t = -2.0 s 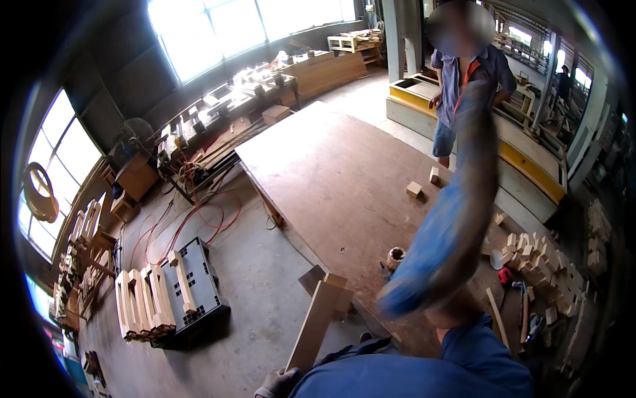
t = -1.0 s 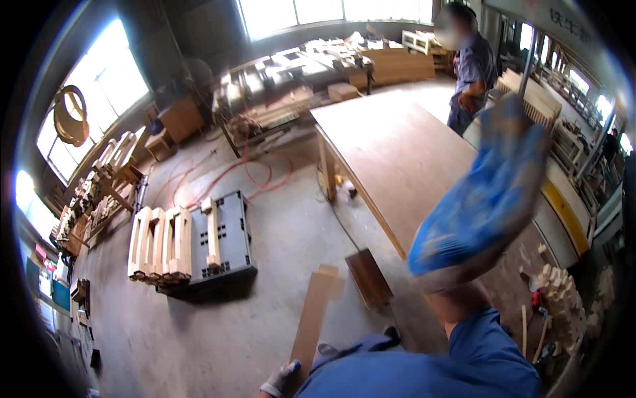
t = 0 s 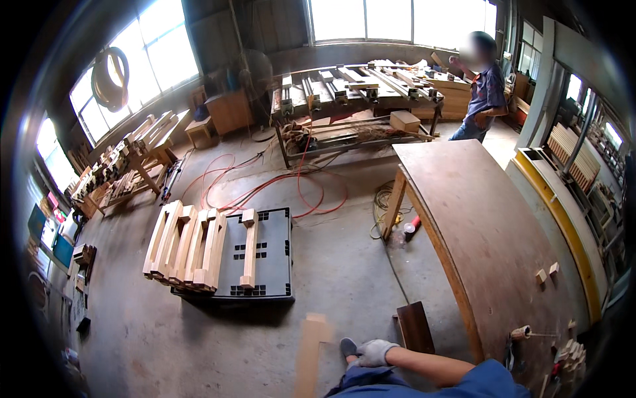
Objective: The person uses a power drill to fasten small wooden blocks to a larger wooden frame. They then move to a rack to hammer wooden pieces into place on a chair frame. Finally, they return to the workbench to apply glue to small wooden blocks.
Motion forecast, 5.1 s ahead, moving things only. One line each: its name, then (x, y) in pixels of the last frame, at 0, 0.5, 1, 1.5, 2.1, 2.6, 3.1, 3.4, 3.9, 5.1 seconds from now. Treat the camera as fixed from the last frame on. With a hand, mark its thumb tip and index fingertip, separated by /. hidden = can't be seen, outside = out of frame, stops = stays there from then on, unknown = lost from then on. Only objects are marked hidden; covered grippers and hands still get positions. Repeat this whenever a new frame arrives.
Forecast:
pale wooden leg with end blocks: (307, 376) (288, 362) (269, 366) (231, 389) (190, 374) (158, 344) (137, 330) (137, 327) (122, 314) (107, 281)
left hand: (298, 393)/(305, 397) (286, 382)/(293, 386) (262, 392)/(268, 393) outside (188, 395)/(199, 394) (155, 350)/(165, 354) (136, 331)/(145, 336) (132, 327)/(141, 332) (117, 312)/(125, 317) (98, 289)/(103, 295)
right hand: (355, 363)/(362, 357) (312, 353)/(320, 346) (258, 358)/(265, 365) (199, 371)/(215, 375) (161, 341)/(173, 345) (189, 319)/(199, 325) (216, 348)/(223, 357) (216, 344)/(224, 350) (155, 276)/(162, 280) (148, 281)/(150, 285)

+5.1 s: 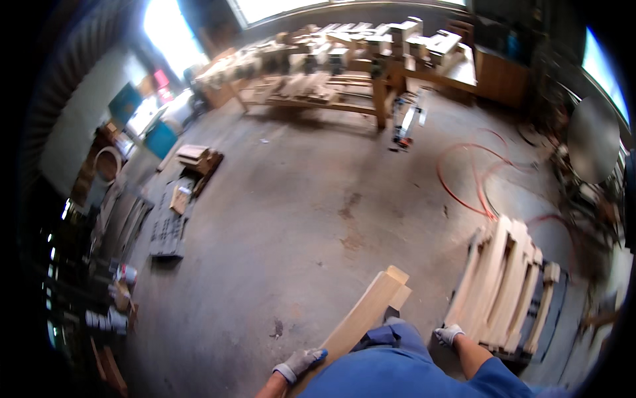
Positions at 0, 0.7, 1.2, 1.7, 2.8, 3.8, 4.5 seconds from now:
pale wooden leg with end blocks: (350, 331) (301, 265) (267, 218) (251, 181) (216, 128) (189, 84) (192, 69)
left hand: (324, 352)/(326, 354) (285, 285)/(295, 292) (253, 227)/(261, 237) (239, 195)/(244, 203) (206, 134)/(208, 142) (183, 93)/(184, 95) (185, 68)/(188, 67)
right hand: (438, 331)/(440, 339) (401, 257)/(403, 262) (367, 225)/(373, 230) (294, 145)/(297, 147) (261, 131)/(266, 131) (207, 102)/(210, 105) (213, 75)/(212, 80)

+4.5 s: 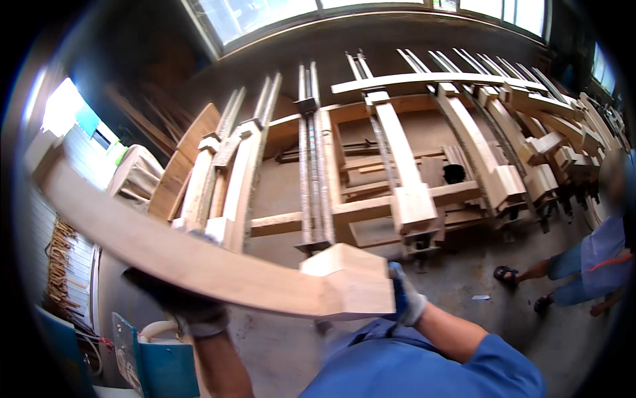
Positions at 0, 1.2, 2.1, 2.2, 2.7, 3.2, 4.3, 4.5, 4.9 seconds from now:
pale wooden leg with end blocks: (199, 267) (302, 164) (319, 163) (319, 164) (324, 171) stops
wooden clamp-turning handle: (329, 278) (329, 278) (329, 278) (329, 278) (329, 278) (329, 278) (320, 286) (320, 286) (326, 293)
left hand: (145, 280)/(148, 248) (316, 156)/(323, 160) (329, 158)/(335, 163) (329, 158)/(334, 167) (331, 171)/(308, 157) (336, 172)/(317, 164) stops
right hand: (393, 261)/(356, 271) (285, 262)/(323, 227) (298, 244)/(329, 214) (300, 243)/(332, 214) (309, 251)/(339, 223) (335, 321)/(362, 312) (349, 304)/(371, 292) (348, 302)/(369, 291) (362, 304)/(381, 288)

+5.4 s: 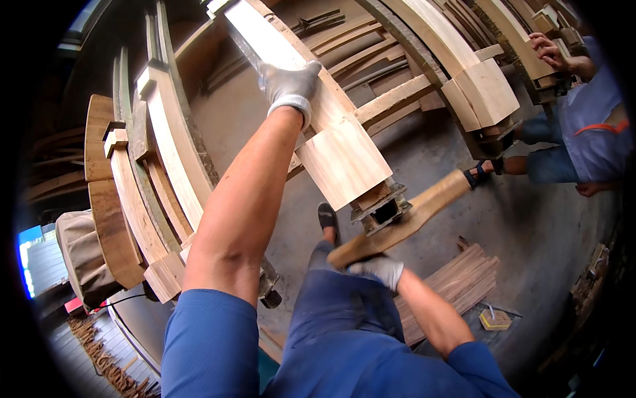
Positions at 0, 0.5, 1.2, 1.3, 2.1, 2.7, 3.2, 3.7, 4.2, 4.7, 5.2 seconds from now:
wooden clamp-turning handle: (402, 225) (392, 248) (407, 242) (406, 243) (387, 250) (400, 240) (394, 243) (392, 243) (395, 237) (372, 253) (356, 241)
left hand: (316, 65)/(271, 66) (319, 66)/(274, 66) (322, 64)/(276, 64) (322, 65)/(276, 65) (320, 69)/(278, 68) (320, 65)/(273, 66) (322, 64)/(268, 64) (323, 64)/(277, 63) (322, 63)/(275, 63) (421, 217)/(435, 179) (393, 227)/(393, 213)
right hand: (356, 270)/(352, 253) (417, 207)/(412, 193) (379, 289)/(388, 270) (388, 277)/(401, 272) (428, 182)/(425, 180) (350, 258)/(340, 256) (380, 267)/(355, 269) (359, 282)/(381, 251) (351, 269)/(360, 244) (418, 227)/(433, 194) (407, 203)/(402, 189)

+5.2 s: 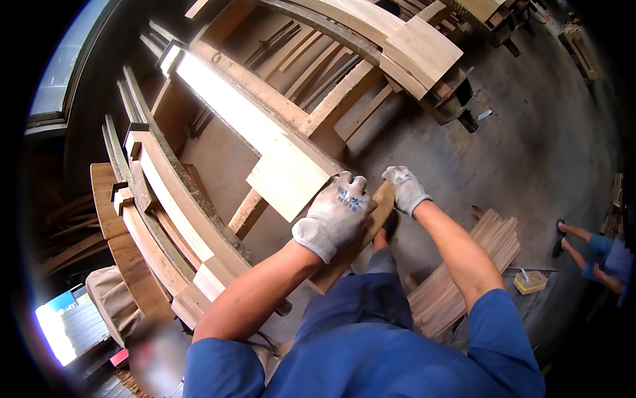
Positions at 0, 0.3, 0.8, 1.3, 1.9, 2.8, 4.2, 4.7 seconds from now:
pale wooden leg with end blocks: (240, 117) (243, 111) (244, 114) (222, 124) (223, 123) (223, 124) (211, 105) (209, 108)
wooden clamp-turning handle: (358, 237) (356, 242) (353, 248) (360, 235) (343, 258) (343, 261) (347, 258) (347, 233)
left hand: (367, 216)/(364, 202) (360, 214)/(371, 187) (352, 214)/(369, 193) (312, 183)/(303, 157) (299, 140)/(291, 136) (303, 140)/(295, 134) (345, 147)/(319, 122) (338, 147)/(316, 128)
right hand: (395, 188)/(385, 176) (389, 190)/(384, 179) (375, 203)/(372, 187) (369, 260)/(388, 216) (339, 273)/(334, 253) (346, 271)/(333, 250) (338, 269)/(337, 243) (332, 256)/(329, 245)

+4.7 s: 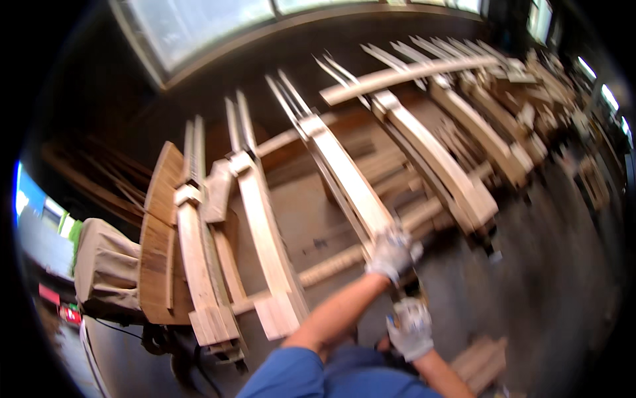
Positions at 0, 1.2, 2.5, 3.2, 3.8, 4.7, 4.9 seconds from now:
pale wooden leg with end blocks: (352, 186) (363, 203) (355, 198) (368, 203) (371, 200) (379, 193) (382, 192)
wooden clamp-turning handle: (409, 303) (418, 303) (419, 296) (413, 285) (431, 372) (470, 364) (476, 352)
left hand: (419, 248)/(405, 233) (421, 273)/(419, 269) (422, 265)/(420, 263) (407, 262)/(403, 260) (403, 264)/(397, 262) (411, 268)/(401, 265) (429, 274)/(425, 269)
right hand: (390, 319)/(396, 309) (389, 312)/(394, 306) (434, 268)/(437, 272) (406, 291)/(417, 285) (423, 375)/(431, 371) (461, 365)/(467, 367) (469, 354)/(475, 355)

